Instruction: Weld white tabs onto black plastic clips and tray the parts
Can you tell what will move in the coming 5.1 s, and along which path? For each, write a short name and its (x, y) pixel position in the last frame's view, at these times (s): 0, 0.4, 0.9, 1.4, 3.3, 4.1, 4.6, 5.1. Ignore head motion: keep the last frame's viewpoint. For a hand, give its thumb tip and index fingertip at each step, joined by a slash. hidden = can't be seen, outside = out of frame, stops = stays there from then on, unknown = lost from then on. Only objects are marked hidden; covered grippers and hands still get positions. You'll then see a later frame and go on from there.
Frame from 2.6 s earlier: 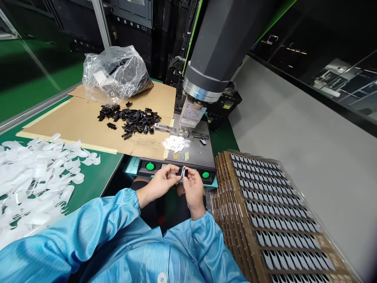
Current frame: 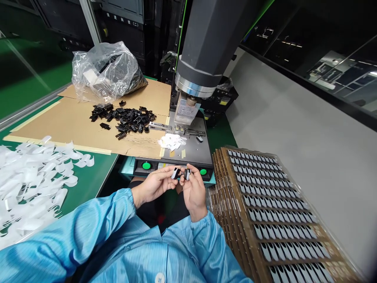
black clip with white tab: (176, 173) (176, 173) (176, 173) (177, 174) outside outside hidden hidden
black clip with white tab: (187, 174) (187, 175) (186, 174) (187, 176) outside hidden hidden hidden
right hand: (190, 173)/(188, 166) (189, 174)/(187, 167) (185, 174)/(188, 167) (186, 176)/(186, 168) outside outside outside/(350, 277) (296, 191)/(296, 188)

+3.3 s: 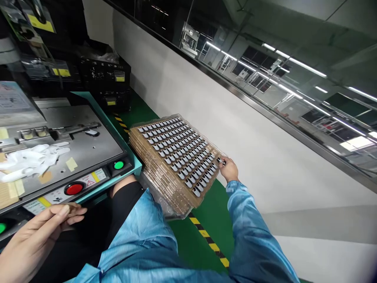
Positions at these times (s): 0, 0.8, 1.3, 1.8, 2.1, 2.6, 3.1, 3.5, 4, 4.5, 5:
small white tab: hidden hidden hidden hidden hidden (68, 145) (73, 137) (76, 134) (76, 133) (67, 132) hidden
small white tab: hidden hidden hidden hidden hidden hidden hidden hidden (21, 162) outside hidden
right hand: (221, 163)/(220, 158) (222, 162)/(222, 157) (220, 161)/(220, 157) (186, 131)/(185, 128) (106, 137)/(100, 133) (69, 148)/(69, 143) (78, 143)/(80, 141) (79, 138)/(83, 138) (76, 135)/(79, 136) (76, 132)/(68, 131) (46, 134)/(34, 122)

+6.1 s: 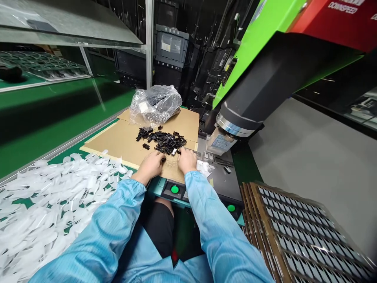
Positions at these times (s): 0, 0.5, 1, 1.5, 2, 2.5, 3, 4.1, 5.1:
black plastic clip: (163, 160) (166, 158) (177, 168) (192, 161) (207, 156) stops
black plastic clip: (178, 152) (190, 157) (212, 158) stops
left hand: (161, 160)/(165, 158) (167, 161)/(166, 158) (178, 170)/(176, 169) (192, 163)/(193, 159) (206, 160)/(206, 156) (204, 162)/(205, 153) (173, 189)/(178, 171) (178, 190)/(180, 170) (196, 170)/(192, 161)
right hand: (180, 155)/(180, 152) (193, 160)/(191, 156) (213, 162)/(213, 158) (216, 166)/(212, 156) (216, 167)/(212, 157) (220, 170)/(217, 158) (236, 211)/(235, 196) (233, 203)/(237, 196) (229, 180)/(230, 175)

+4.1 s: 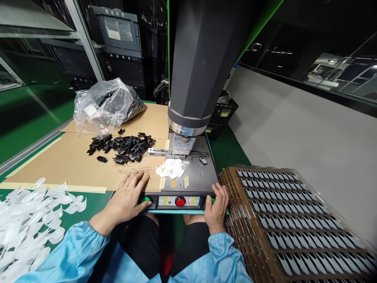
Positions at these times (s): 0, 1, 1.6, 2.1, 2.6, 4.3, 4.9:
small white tab: hidden hidden hidden (185, 196) (187, 206) hidden hidden
small white tab: hidden hidden hidden (183, 196) (185, 205) (183, 215) hidden
black plastic clip: (178, 151) (178, 151) (178, 150) (180, 194) (183, 203) (185, 209) (185, 214)
black plastic clip: (183, 152) (183, 152) (186, 152) (188, 197) (191, 209) (198, 220) (200, 225)
left hand: (148, 198)/(148, 175) (163, 172)/(159, 161) (183, 154)/(180, 151) (183, 204)/(181, 192) (184, 213)/(184, 201) (183, 215)/(185, 204) (185, 222)/(187, 210)
right hand: (210, 196)/(213, 186) (201, 172)/(202, 166) (184, 152)/(184, 151) (186, 201)/(187, 190) (189, 212)/(191, 198) (192, 216)/(192, 210) (193, 215)/(192, 214)

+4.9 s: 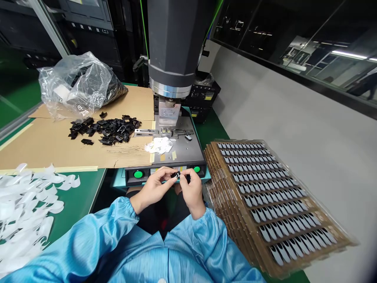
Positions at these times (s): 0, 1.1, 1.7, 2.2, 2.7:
black plastic clip: (175, 175) (174, 175) (179, 183) (178, 183) (177, 177)
black plastic clip: (187, 178) (181, 181) (190, 189) (190, 187) (192, 172)
left hand: (175, 180)/(177, 172) (174, 182)/(173, 175) (177, 188)/(178, 181) (176, 189)/(179, 182) (176, 182)/(176, 177)
right hand: (182, 174)/(181, 175) (177, 181)/(177, 175) (185, 184)/(183, 184) (185, 183)/(183, 184) (187, 167)/(186, 166)

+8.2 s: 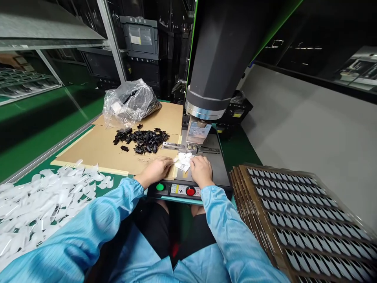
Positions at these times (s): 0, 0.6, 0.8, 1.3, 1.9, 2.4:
small white tab: (175, 160) (188, 146) hidden hidden hidden hidden
small white tab: (190, 160) (199, 148) hidden hidden hidden hidden
left hand: (171, 164)/(175, 163) (188, 149)/(189, 150) (191, 150)/(192, 150) (192, 155)/(194, 146) (153, 153)/(151, 143) (147, 151)/(150, 148)
right hand: (192, 162)/(191, 162) (201, 149)/(198, 146) (198, 150)/(195, 147) (193, 156)/(193, 146) (185, 156)/(184, 146) (154, 150)/(157, 144)

